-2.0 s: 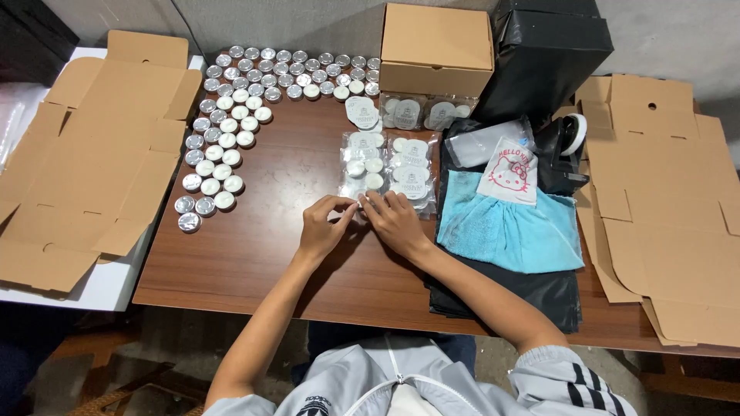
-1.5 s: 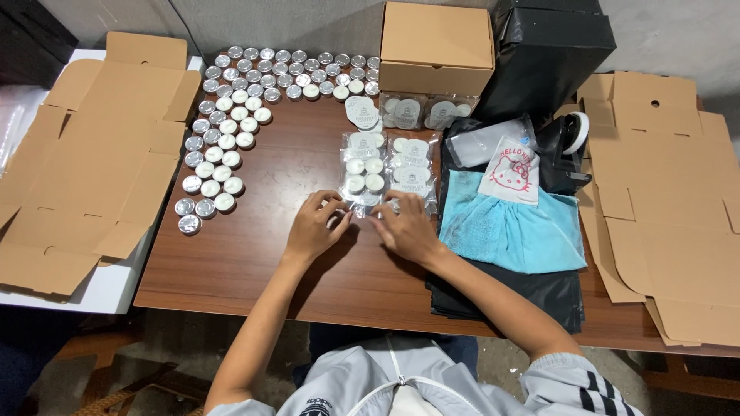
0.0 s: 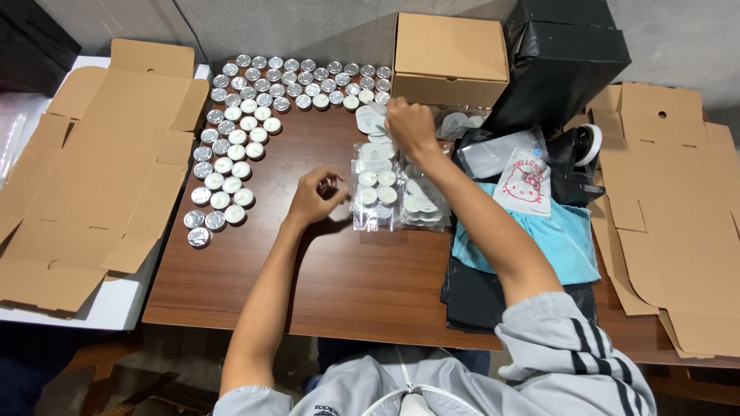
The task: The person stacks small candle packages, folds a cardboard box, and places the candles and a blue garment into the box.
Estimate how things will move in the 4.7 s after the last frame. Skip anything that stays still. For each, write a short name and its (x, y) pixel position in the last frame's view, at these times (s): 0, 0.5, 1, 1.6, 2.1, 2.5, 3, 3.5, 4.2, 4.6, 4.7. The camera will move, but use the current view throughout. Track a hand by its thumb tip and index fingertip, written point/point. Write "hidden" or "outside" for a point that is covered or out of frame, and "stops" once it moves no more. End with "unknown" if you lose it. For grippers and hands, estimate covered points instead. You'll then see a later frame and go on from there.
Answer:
white label card: (387, 122) (392, 247) (390, 232) (378, 204) (380, 201) (381, 200) (379, 194) stops
left hand: (350, 190)/(343, 179) (365, 232)/(361, 225) (370, 221)/(368, 220) stops
right hand: (392, 120)/(394, 115) (408, 251)/(406, 244) (394, 248)/(395, 242) (385, 220)/(384, 221) (384, 217)/(382, 216) (383, 218)/(386, 218) (388, 207)/(388, 212) (385, 209)/(392, 213) (387, 215)/(386, 204) (387, 220)/(388, 207) (386, 226)/(389, 218)

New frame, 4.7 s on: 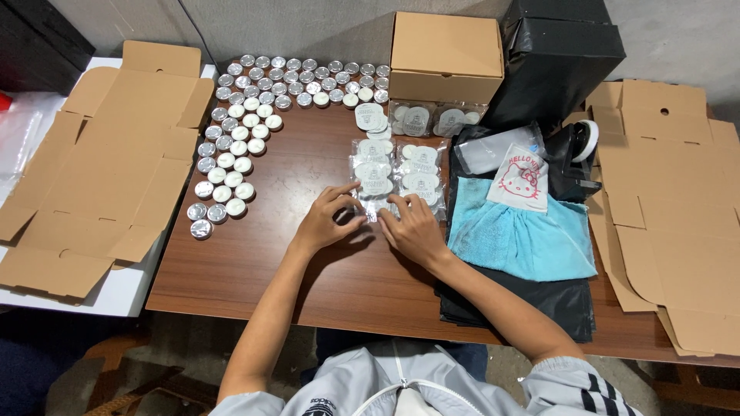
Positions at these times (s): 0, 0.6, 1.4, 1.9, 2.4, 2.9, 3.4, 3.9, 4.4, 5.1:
clear bag of tealight candles: (373, 185) (374, 185) (403, 250) (410, 256) (409, 262) (411, 248) (411, 246) stops
left hand: (365, 218)/(361, 208) (357, 204)/(357, 205) (380, 208)/(384, 210) (396, 237)/(400, 231) (391, 248)/(393, 253) (393, 241)/(394, 238) (400, 273)/(407, 244) (405, 268)/(408, 244) stops
right hand: (381, 218)/(384, 210) (400, 205)/(397, 202) (419, 213)/(417, 211) (431, 236)/(429, 234) (423, 275)/(424, 249) (418, 263)/(422, 238) (519, 210)/(527, 189) (589, 172)/(593, 180) (604, 167)/(602, 186) (589, 186)/(586, 193)

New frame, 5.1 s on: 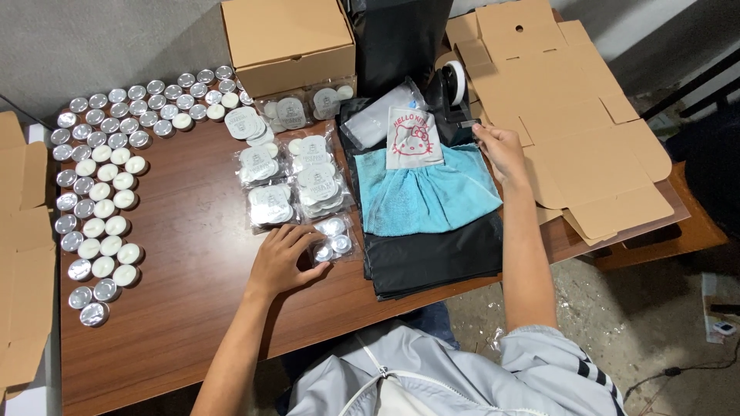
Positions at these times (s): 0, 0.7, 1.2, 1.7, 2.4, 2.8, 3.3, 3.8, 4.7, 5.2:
clear bag of tealight candles: (331, 239) (331, 240) (328, 241) (328, 240) (327, 242) (327, 241) (328, 240) (328, 241) (326, 241) (332, 256)
piece of clear tape: (475, 125) (467, 139) (368, 222) (335, 240) (331, 242) (329, 240) (329, 242) hidden hidden hidden
left hand: (328, 261)/(322, 239) (328, 262)/(321, 243) (326, 261)/(321, 242) (327, 262)/(317, 243) (327, 262)/(318, 244) (326, 262)/(324, 238) (327, 261)/(323, 240) (326, 260)/(327, 244) (316, 248)/(313, 241) (317, 255)/(309, 237)
right hand: (470, 123)/(471, 129) (464, 142)/(469, 143) (367, 217)/(363, 211) (338, 244)/(340, 221) (331, 242)/(340, 218) (330, 242)/(342, 222) (343, 239)/(344, 228) (352, 229)/(348, 208) (334, 246)/(330, 237) (340, 249)/(338, 234)

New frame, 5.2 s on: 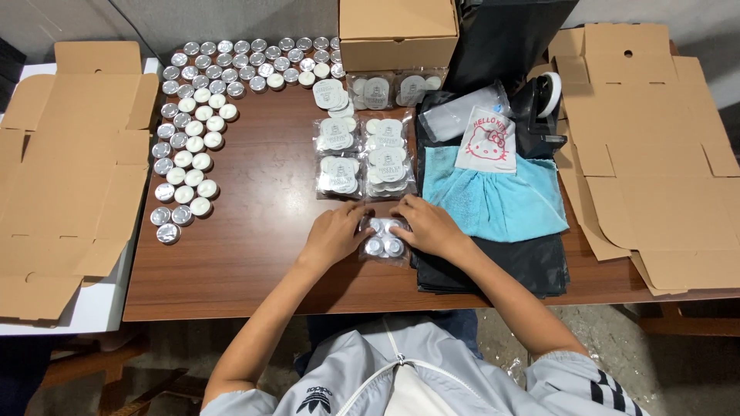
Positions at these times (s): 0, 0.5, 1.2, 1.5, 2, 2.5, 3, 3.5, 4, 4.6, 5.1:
clear bag of tealight candles: (384, 237) (379, 231) (373, 244) (342, 186) (339, 172) (336, 174) hidden hidden hidden hidden hidden
white label card: hidden hidden (371, 243) (344, 184) (340, 172) (337, 172) hidden hidden hidden hidden hidden
clear bag of tealight candles: (387, 164) (387, 164) (387, 164) (385, 164) (382, 165) (378, 158) (340, 167) (333, 169) (334, 169) hidden hidden
clear bag of tealight candles: hidden hidden hidden hidden hidden hidden (377, 175) (385, 175) (390, 178) (333, 166) (336, 168)
left hand: (371, 232)/(367, 213) (363, 241)/(367, 223) (367, 268)/(357, 224) (334, 214)/(332, 163) (337, 197)/(324, 151) (335, 200)/(316, 150) (338, 204)/(314, 141) (335, 200)/(317, 143) (333, 198)/(320, 151) (331, 200)/(311, 141) (333, 200)/(316, 146)
right hand: (393, 232)/(393, 218) (394, 239)/(390, 228) (385, 263)/(376, 222) (357, 208)/(351, 161) (385, 194)/(385, 148) (378, 186)/(377, 140) (359, 190)/(358, 141) (386, 197)/(384, 156) (396, 203)/(395, 159) (335, 192)/(334, 152) (393, 204)/(392, 164)

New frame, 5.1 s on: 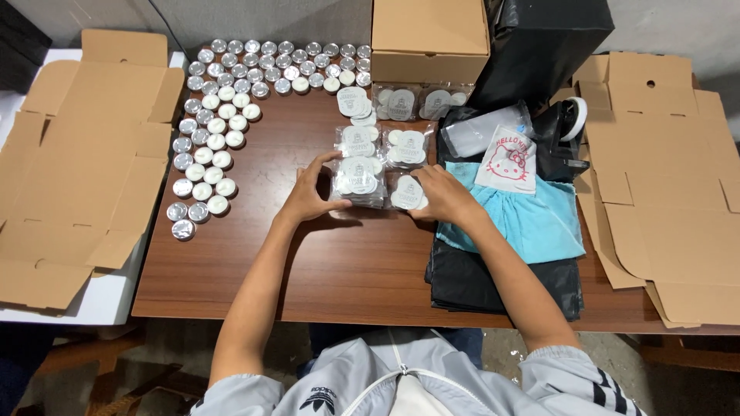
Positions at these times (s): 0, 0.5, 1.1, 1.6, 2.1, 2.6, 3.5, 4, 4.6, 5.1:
clear bag of tealight candles: (408, 193) (359, 167) (354, 169) (315, 172) (315, 171) (315, 171) hidden hidden hidden hidden
clear bag of tealight candles: (406, 146) (406, 146) (406, 146) (406, 146) (403, 147) (368, 139) (314, 163) (314, 164) hidden hidden
clear bag of tealight candles: hidden hidden hidden hidden hidden hidden (404, 154) (369, 135) (307, 160) (307, 159)
left hand: (352, 207)/(340, 153) (344, 202)/(330, 143) (333, 168)/(330, 177) (293, 171)/(293, 175) (267, 143)/(292, 141) (285, 158)/(298, 142) (294, 160)/(298, 136) (279, 153)/(298, 137) stops
right hand: (411, 216)/(412, 176) (360, 190)/(355, 153) (371, 170)/(378, 193) (330, 173)/(343, 188) (409, 172)/(410, 131) (374, 165)/(374, 118) (400, 177)/(409, 134) (377, 156)/(373, 123) (352, 151)/(354, 116) (371, 154)/(378, 119)

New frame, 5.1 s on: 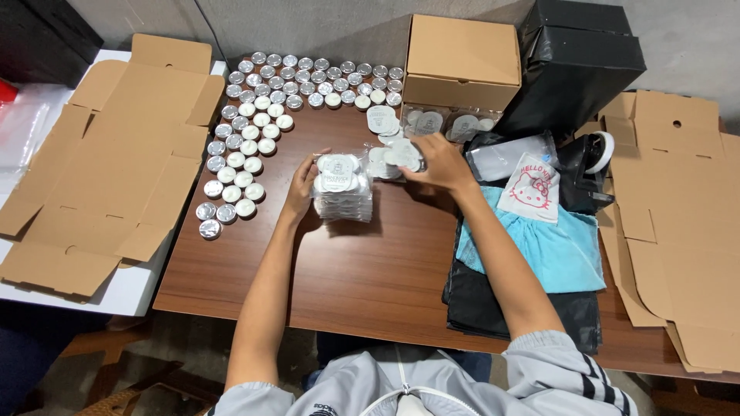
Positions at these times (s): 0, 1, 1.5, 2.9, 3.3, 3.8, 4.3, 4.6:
clear bag of tealight candles: (400, 155) (340, 167) hidden hidden hidden hidden hidden hidden
clear bag of tealight candles: (382, 165) (386, 163) (347, 150) (334, 129) (329, 102) stops
left hand: (315, 160)/(330, 146) (309, 161)/(326, 148) (308, 163)/(321, 153) (347, 190)/(310, 127) (343, 166)/(303, 102) (342, 168)/(299, 102) (375, 199)/(361, 177) (462, 244)/(468, 218)
right hand: (400, 172)/(408, 139) (388, 185)/(394, 147) (352, 175)/(351, 138) (348, 191)/(353, 127) (341, 163)/(347, 98) (335, 166)/(349, 92) (426, 203)/(429, 183) (495, 250)/(509, 222)

